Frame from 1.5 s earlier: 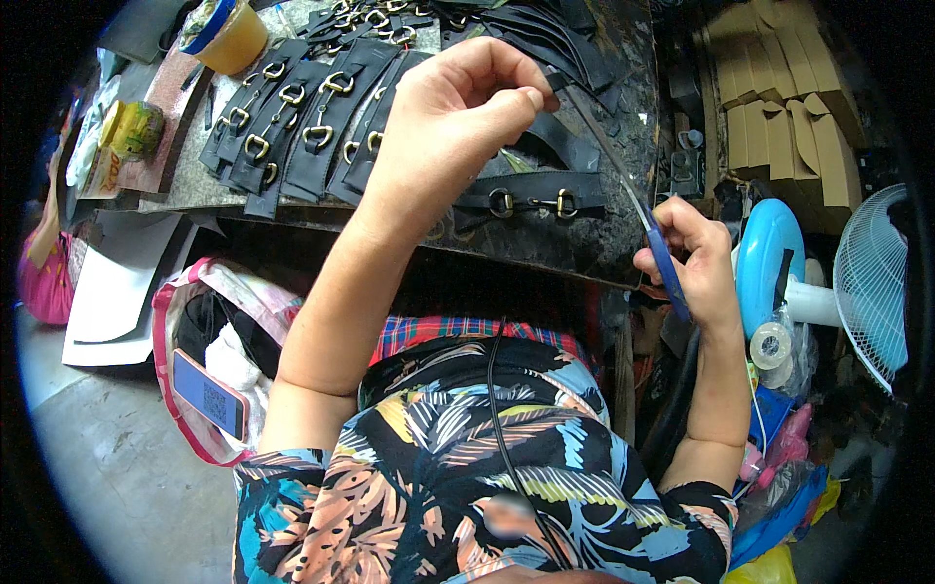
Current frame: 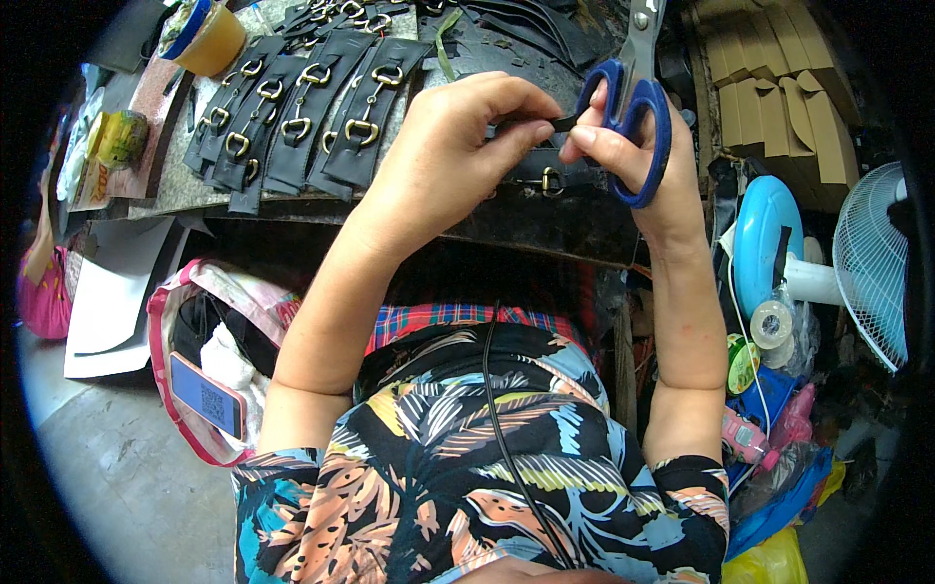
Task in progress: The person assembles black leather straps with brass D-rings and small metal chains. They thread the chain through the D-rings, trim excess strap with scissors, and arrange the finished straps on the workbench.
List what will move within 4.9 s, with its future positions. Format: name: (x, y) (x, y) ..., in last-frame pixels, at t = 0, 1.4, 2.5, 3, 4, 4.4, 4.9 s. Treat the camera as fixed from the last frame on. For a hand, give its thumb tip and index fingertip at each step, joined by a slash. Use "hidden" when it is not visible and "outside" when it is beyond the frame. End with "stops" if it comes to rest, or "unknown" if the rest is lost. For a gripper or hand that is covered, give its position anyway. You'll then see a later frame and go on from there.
blue-handled scissors: (637, 70) (620, 81) (606, 87) (615, 70) (625, 73) (624, 79) (619, 105)
brass D-ring chain with thin black tabs: (549, 127) hidden (498, 158) (491, 150) (531, 136) (510, 137) (484, 138)
left hand: (541, 129)/(552, 101) (544, 159)/(512, 162) (530, 160)/(517, 150) (540, 149)/(528, 143) (521, 134)/(525, 130) (556, 135)/(548, 113) (512, 95)/(510, 92)
right hand: (574, 136)/(592, 99) (556, 149)/(570, 106) (551, 149)/(563, 103) (562, 135)/(556, 88) (553, 136)/(563, 92) (560, 136)/(580, 87) (583, 173)/(601, 138)

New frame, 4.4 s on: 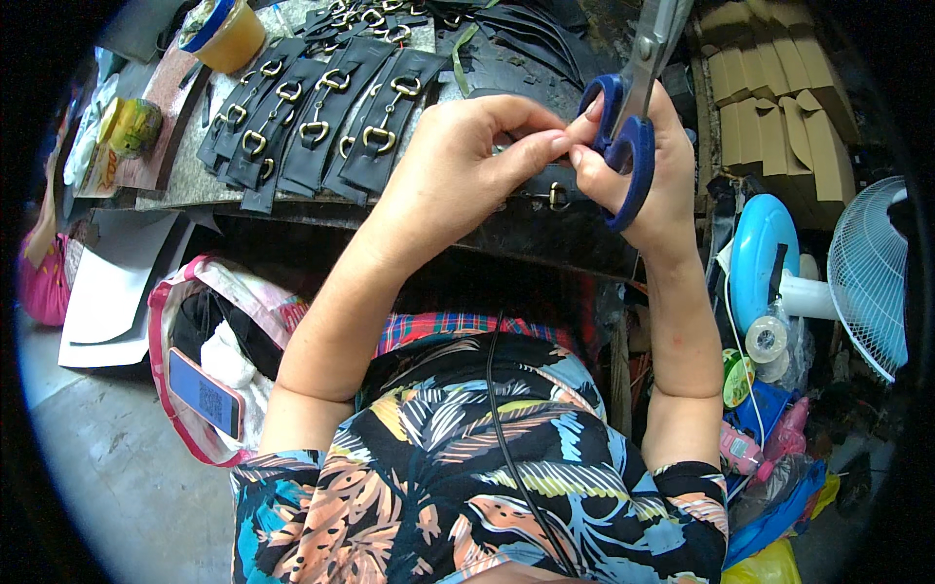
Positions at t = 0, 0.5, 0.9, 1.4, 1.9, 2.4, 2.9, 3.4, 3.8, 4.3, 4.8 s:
blue-handled scissors: (631, 99) (624, 125) (616, 215) (617, 216) (627, 230) (627, 235) (621, 105) (613, 101) stops
brass D-ring chain with thin black tabs: (520, 151) (495, 152) (492, 149) (495, 152) (506, 155) (508, 161) (490, 133) (543, 158) (534, 123) (515, 114) (515, 114)
left hand: (565, 151)/(557, 130) (525, 112)/(522, 108) (524, 98)/(522, 92) (530, 99)/(529, 96) (541, 110)/(538, 107) (544, 115)/(541, 113) (493, 65)/(513, 71) (534, 183)/(560, 117) (484, 127)/(508, 108) (474, 109)/(497, 91) (471, 209)/(473, 190)
right hand: (569, 153)/(589, 106) (588, 188)/(607, 156) (596, 274)/(628, 230) (598, 270)/(639, 237) (604, 282)/(643, 242) (610, 275)/(647, 247) (615, 121)/(642, 112) (587, 172)/(585, 158) (582, 141)/(586, 146) (589, 158)/(610, 159) (583, 203)/(594, 189)

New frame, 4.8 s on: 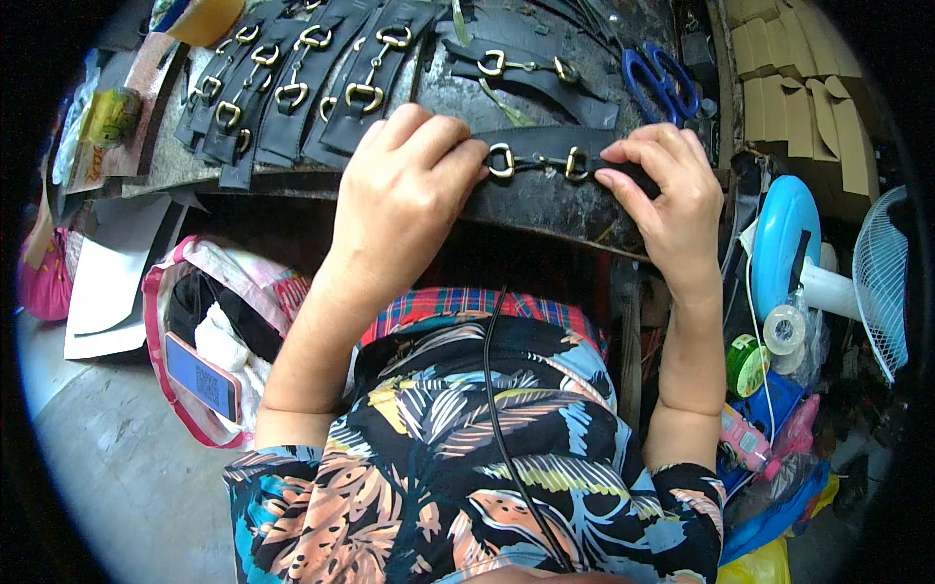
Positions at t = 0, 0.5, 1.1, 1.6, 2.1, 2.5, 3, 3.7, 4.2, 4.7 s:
brass D-ring chain with thin black tabs: (526, 66) (526, 66) outside (573, 71) (542, 86) stops
brass D-ring chain with thin black tabs: (538, 161) (539, 148) (539, 147) (539, 147) (497, 140) hidden hidden hidden hidden hidden
wide black leather strap: (538, 149) (539, 143) (534, 152) (534, 152) (472, 153) (497, 151) (513, 158) (497, 159) (517, 169) (527, 178)
left hand: (476, 174)/(479, 153) (465, 169)/(459, 144) (589, 22)/outside (522, 37)/(503, 12) (443, 154)/(424, 134) (462, 166)/(455, 145) (500, 160)/(495, 117) (493, 171)/(465, 177) (489, 177)/(485, 145) (497, 172)/(508, 166)
right hand: (605, 171)/(618, 156) (616, 144)/(611, 128) outside (582, 57)/(565, 50) (496, 144)/(490, 124) (541, 166)/(541, 148) (539, 148)/(546, 136) (523, 150)/(533, 134) (538, 137)/(543, 123) (535, 139)/(545, 122)

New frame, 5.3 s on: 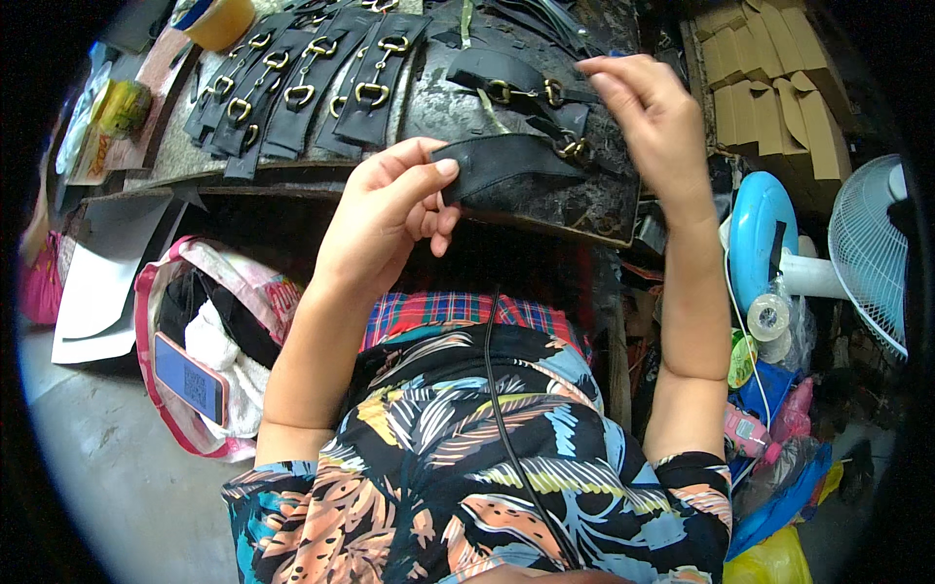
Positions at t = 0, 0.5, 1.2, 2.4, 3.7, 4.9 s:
blue-handled scissors: (622, 77) (635, 82) (558, 280) (571, 269) (629, 105) (608, 256)
wide black leather strap: (508, 165) (509, 159) (513, 159) (505, 153) (519, 153) (489, 151)
left hand: (450, 160)/(462, 160) (455, 152)/(467, 153) (466, 170)/(466, 156) (452, 149)/(461, 151) (508, 168)/(496, 141) (508, 111)/(512, 112)
right hand: (596, 83)/(588, 68) (639, 119)/(644, 107) (571, 337)/(563, 327) (564, 321)/(582, 311) (636, 145)/(654, 129) (618, 311)/(609, 288)

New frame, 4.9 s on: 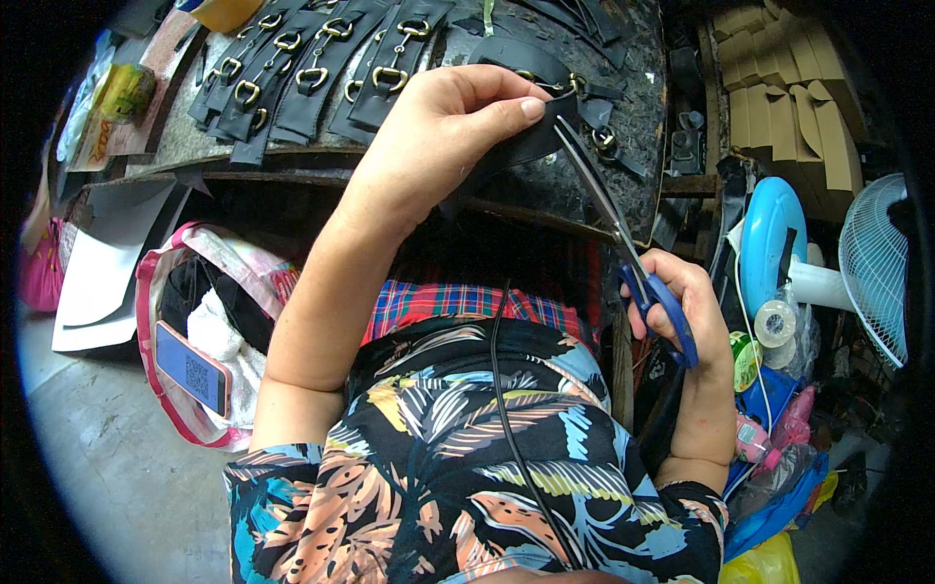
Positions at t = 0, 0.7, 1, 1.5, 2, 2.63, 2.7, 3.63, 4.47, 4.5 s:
blue-handled scissors: (631, 260) (630, 255) (630, 260) (695, 150) (646, 101) stops
brass D-ring chain with thin black tabs: (603, 139) (603, 139) (603, 139) (603, 139) (611, 143) (596, 151) (588, 150) (551, 157) (561, 147) (557, 149)
wide black leather strap: (519, 146) (515, 154) (513, 158) (550, 169) (574, 160) (537, 160) stops
left hand: (540, 106)/(541, 106) (543, 103)/(551, 116) (544, 115)/(550, 117) (553, 148)/(547, 139) (551, 142)/(547, 128) (576, 134)/(561, 127) (569, 130)/(559, 127) (476, 163)/(498, 142) (555, 103)/(542, 89) (548, 103)/(535, 88)
right hand: (638, 316)/(626, 291) (623, 321)/(624, 290) (614, 315)/(625, 293) (682, 177)/(688, 174) (608, 124)/(622, 107) (595, 152)/(590, 99) (585, 171)/(575, 114) (605, 164)/(594, 149) (556, 166)/(553, 124) (554, 163)/(546, 130)

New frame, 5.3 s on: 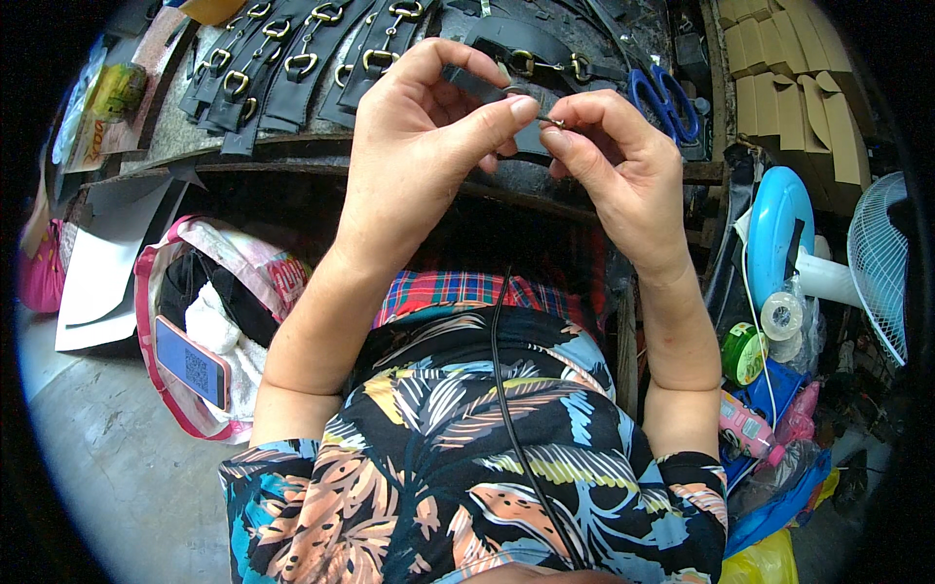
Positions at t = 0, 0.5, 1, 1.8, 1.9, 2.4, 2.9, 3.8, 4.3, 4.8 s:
brass D-ring chain with thin black tabs: (544, 118) (558, 124) (550, 130) (534, 139) (530, 139) (532, 139) (526, 139) (473, 128) hidden hidden
wide black leather strap: (529, 145) (529, 145) (529, 145) (529, 145) (529, 145) (535, 143) (526, 141) (460, 145) (468, 127) (484, 124)
left hand: (528, 110)/(504, 78) (545, 119)/(515, 105) (528, 124)/(527, 103) (496, 135)/(504, 109) (493, 136)/(492, 113) (474, 148)/(488, 123) (467, 175)/(494, 143) (439, 157)/(432, 123) (474, 127)/(467, 95) (490, 137)/(483, 84)
right hand: (543, 135)/(542, 121) (555, 130)/(544, 122) (565, 158)/(567, 107) (585, 131)/(582, 117) (581, 134)/(581, 116) (612, 135)/(612, 119) (591, 160)/(594, 145) (493, 136)/(496, 120) (493, 142)/(502, 131) (494, 135)/(503, 120)

